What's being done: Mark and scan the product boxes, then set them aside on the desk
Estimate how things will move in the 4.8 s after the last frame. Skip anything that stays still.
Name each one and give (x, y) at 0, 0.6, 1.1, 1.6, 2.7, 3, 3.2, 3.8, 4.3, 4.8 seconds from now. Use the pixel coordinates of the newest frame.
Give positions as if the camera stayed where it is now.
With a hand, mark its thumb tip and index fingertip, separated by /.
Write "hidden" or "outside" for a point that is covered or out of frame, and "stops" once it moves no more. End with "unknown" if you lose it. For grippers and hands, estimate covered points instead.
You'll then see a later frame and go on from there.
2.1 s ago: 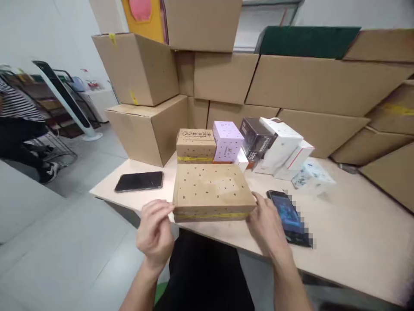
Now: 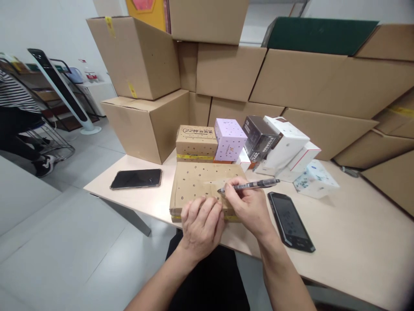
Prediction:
black and clear pen: (250, 186) (273, 192) (253, 206) (246, 218) stops
rugged black handheld scanner: (291, 221) (291, 221) (291, 221) (291, 221) (274, 211) (243, 206) (238, 204) stops
left hand: (220, 212)/(222, 203) (220, 213)/(222, 203) (216, 205)/(219, 195) (216, 205)/(219, 196) (217, 205)/(221, 194) (217, 207)/(220, 192) stops
right hand: (227, 185)/(226, 194) (244, 181)/(241, 183) (260, 206)/(244, 190) unknown

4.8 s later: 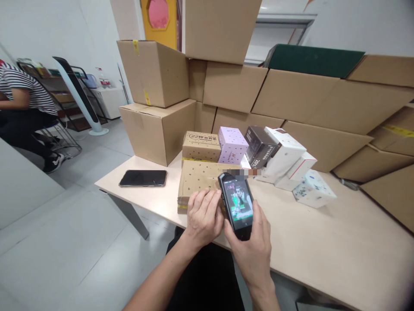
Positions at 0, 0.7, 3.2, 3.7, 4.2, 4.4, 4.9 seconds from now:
flat brown dotted cardboard box with yellow tape: (210, 183) (210, 183) hidden hidden (365, 191) stops
rugged black handheld scanner: (237, 204) (272, 208) (282, 224) stops
right hand: (228, 219)/(256, 200) (257, 219)/(293, 207) unknown

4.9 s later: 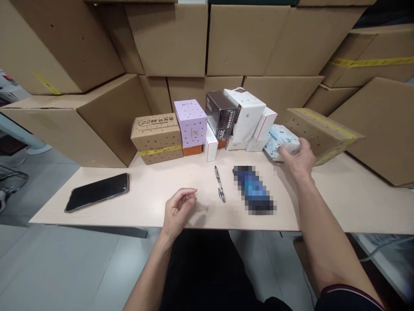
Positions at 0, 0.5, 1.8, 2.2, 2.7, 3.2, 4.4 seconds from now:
white and blue floral tissue pack: (282, 143) (222, 177) (193, 189) stops
left hand: (194, 198)/(196, 192) (166, 194)/(165, 185) (165, 201)/(165, 190) (166, 193)/(168, 185) (172, 200)/(167, 187) (168, 201)/(167, 190) (172, 206)/(165, 188)
right hand: (281, 146)/(300, 139) (237, 203)/(254, 173) (217, 195)/(217, 191) (216, 194)/(215, 188) (217, 196)/(217, 185) (221, 197)/(217, 187) (218, 200)/(219, 190)

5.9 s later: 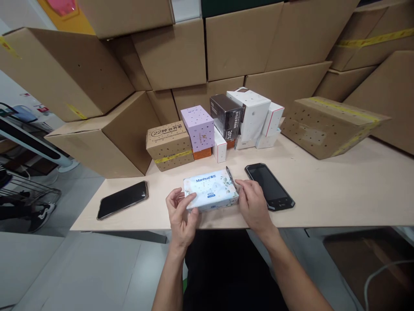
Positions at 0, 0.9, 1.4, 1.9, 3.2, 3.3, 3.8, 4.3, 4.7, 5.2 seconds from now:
black and clear pen: (231, 177) (234, 172) (244, 168) (245, 175) (219, 178) (218, 178) (217, 178) (242, 184) (234, 195) (234, 195)
white and blue floral tissue pack: (210, 189) (210, 190) (211, 189) (210, 189) (205, 190) (205, 190) (205, 190) (209, 189) (208, 187) (193, 191)
left hand: (195, 207)/(195, 196) (203, 209)/(202, 197) (215, 204)/(212, 192) (211, 207)/(208, 193) (210, 205)/(207, 195) (210, 206)/(207, 195) (210, 206)/(207, 195) (207, 205)/(204, 194) (205, 204)/(204, 193) (201, 216)/(203, 209)
right hand: (242, 190)/(234, 181) (239, 185)/(231, 179) (247, 182)/(237, 176) (248, 186)/(240, 176) (210, 179)/(209, 184) (208, 180)/(208, 185) (207, 180)/(208, 186) (250, 187)/(236, 173) (241, 189)/(227, 179) (257, 196)/(275, 177)

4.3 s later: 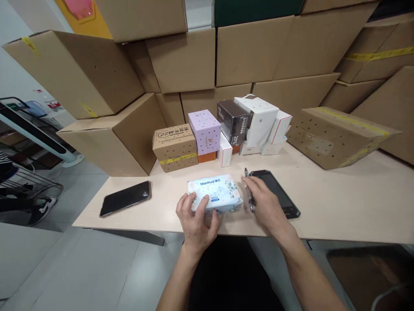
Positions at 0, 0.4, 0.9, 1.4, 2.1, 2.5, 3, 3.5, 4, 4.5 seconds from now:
black and clear pen: (249, 189) (240, 198) stops
rugged black handheld scanner: (277, 192) (277, 192) (269, 191) (262, 199) (226, 205) (227, 206) (227, 205) (228, 202) (267, 190) (260, 195)
white and blue floral tissue pack: (214, 193) (213, 191) (198, 194) (198, 194) (198, 194) (198, 194) (198, 194) (198, 194) (198, 194) (212, 193)
left hand: (211, 209)/(208, 198) (208, 207)/(208, 197) (205, 219)/(208, 213) (224, 226)/(224, 208) (216, 223)/(208, 198) (217, 224)/(209, 199) (216, 224)/(209, 196) (217, 225)/(208, 198) (215, 226)/(209, 203) (191, 211)/(193, 198)
right hand: (255, 193)/(241, 179) (246, 194)/(231, 183) (261, 203)/(281, 185) (253, 215)/(281, 191) (225, 222)/(243, 199) (226, 222)/(245, 199) (226, 220)/(245, 196) (226, 218)/(246, 196) (258, 201)/(282, 183) (249, 208)/(267, 183)

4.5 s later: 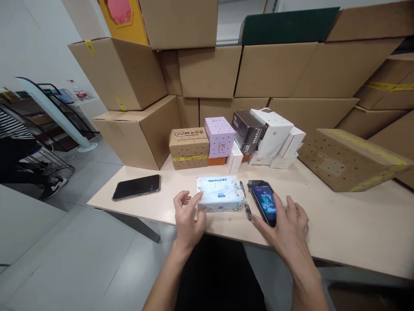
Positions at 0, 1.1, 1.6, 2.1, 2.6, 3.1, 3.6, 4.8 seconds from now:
rugged black handheld scanner: (265, 203) (273, 201) stops
white and blue floral tissue pack: (220, 193) (323, 176) (325, 166) (331, 168) stops
flat white power bank box: (292, 143) hidden hidden (298, 139) (222, 184) (208, 187) (207, 194) (205, 194)
left hand: (197, 207)/(201, 195) (199, 202)/(196, 190) (200, 204)/(198, 192) (200, 205)/(199, 192) (183, 197)/(174, 185) (184, 195)/(176, 182) (185, 197)/(175, 182) (177, 197)/(181, 189)
right hand: (253, 214)/(273, 193) (320, 183)/(352, 178) (309, 170)/(343, 160) (296, 150)/(305, 148) (248, 204)/(246, 193) (236, 200)/(237, 183) (235, 197)/(233, 184) (221, 211)/(226, 191)

